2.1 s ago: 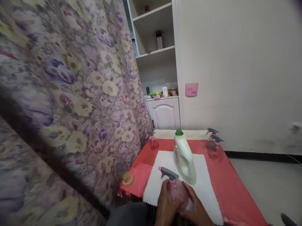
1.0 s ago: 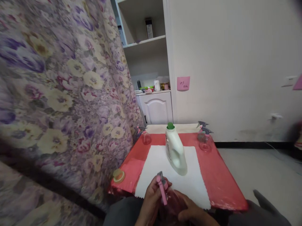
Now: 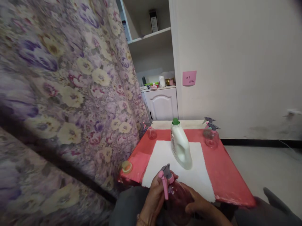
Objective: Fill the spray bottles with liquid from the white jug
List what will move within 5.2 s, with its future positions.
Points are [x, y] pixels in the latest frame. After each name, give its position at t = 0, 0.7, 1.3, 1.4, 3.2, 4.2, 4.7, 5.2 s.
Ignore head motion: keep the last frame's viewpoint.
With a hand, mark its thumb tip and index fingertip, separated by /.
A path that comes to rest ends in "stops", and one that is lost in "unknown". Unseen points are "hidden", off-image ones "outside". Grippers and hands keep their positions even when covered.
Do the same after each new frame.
pink translucent spray bottle body: [179, 200] [179, 210] [179, 211] [177, 213] [163, 158] stops
gray and pink trigger spray head: [166, 174] [166, 181] [164, 181] [162, 182] [143, 151] [150, 155] stops
white jug with green spout: [181, 145] [181, 145] [181, 145] [181, 145] [181, 145] [180, 146] [180, 146] [190, 155]
left hand: [170, 178]/[171, 174] [173, 186]/[171, 178] [171, 187]/[173, 177] [171, 188]/[172, 180] [146, 152]/[147, 151] [154, 158]/[153, 160] [152, 160]/[153, 161] [150, 159]/[152, 157]
right hand: [190, 216]/[170, 183] outside/[168, 190] outside/[168, 191] outside/[167, 192] [162, 165]/[168, 152] [181, 149]/[184, 148] [180, 142]/[184, 150] [187, 145]/[194, 151]

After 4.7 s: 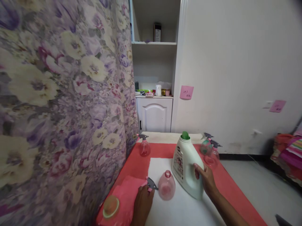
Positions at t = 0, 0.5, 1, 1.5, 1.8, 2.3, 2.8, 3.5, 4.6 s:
white jug with green spout: [188, 167] [207, 181] [214, 192] [215, 190] [214, 191] [212, 186] [212, 181] [211, 179] [211, 177]
left hand: [151, 190]/[152, 191] [152, 189]/[153, 185] [167, 179]/[166, 169] [169, 177]/[170, 173] [169, 179]/[170, 170] [170, 179]/[171, 173] [169, 178]/[172, 174] stops
right hand: [195, 164]/[199, 175] [211, 170]/[218, 178] [212, 185]/[214, 181] [212, 184]/[205, 174] [209, 184]/[201, 172] [206, 181]/[198, 169] [204, 178]/[197, 165] [203, 176]/[195, 164] [204, 175]/[196, 163]

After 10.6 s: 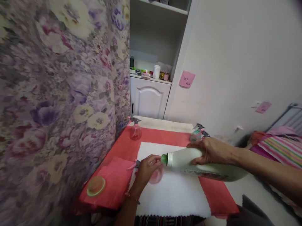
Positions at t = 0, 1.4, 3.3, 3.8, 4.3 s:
pink translucent spray bottle body: [156, 173] [156, 170] [163, 185] [162, 184] [161, 182]
gray and pink trigger spray head: [137, 164] [137, 164] [137, 153] [126, 148] [153, 155]
white jug with green spout: [201, 164] [177, 146] [175, 148] stops
left hand: [160, 163]/[163, 160] [159, 161]/[161, 158] [140, 156]/[139, 157] [135, 154]/[130, 149] [159, 164]/[153, 157]
right hand: [194, 162]/[192, 156] [185, 143]/[187, 137] [161, 191]/[168, 170] unknown

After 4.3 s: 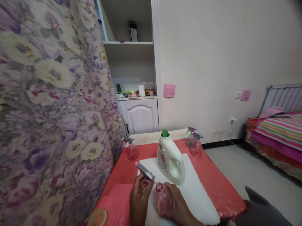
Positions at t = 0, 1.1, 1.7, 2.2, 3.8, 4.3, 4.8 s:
gray and pink trigger spray head: [146, 173] [158, 178] [153, 176] [152, 177] [156, 177] stops
left hand: [152, 180]/[147, 175] [163, 188]/[163, 181] [160, 185]/[158, 179] [154, 187]/[156, 178] [160, 189]/[159, 179] [159, 187]/[158, 178] [160, 185]/[159, 177]
right hand: [163, 205]/[164, 184] [163, 211]/[164, 186] [164, 210]/[163, 181] [164, 213]/[161, 187] unknown

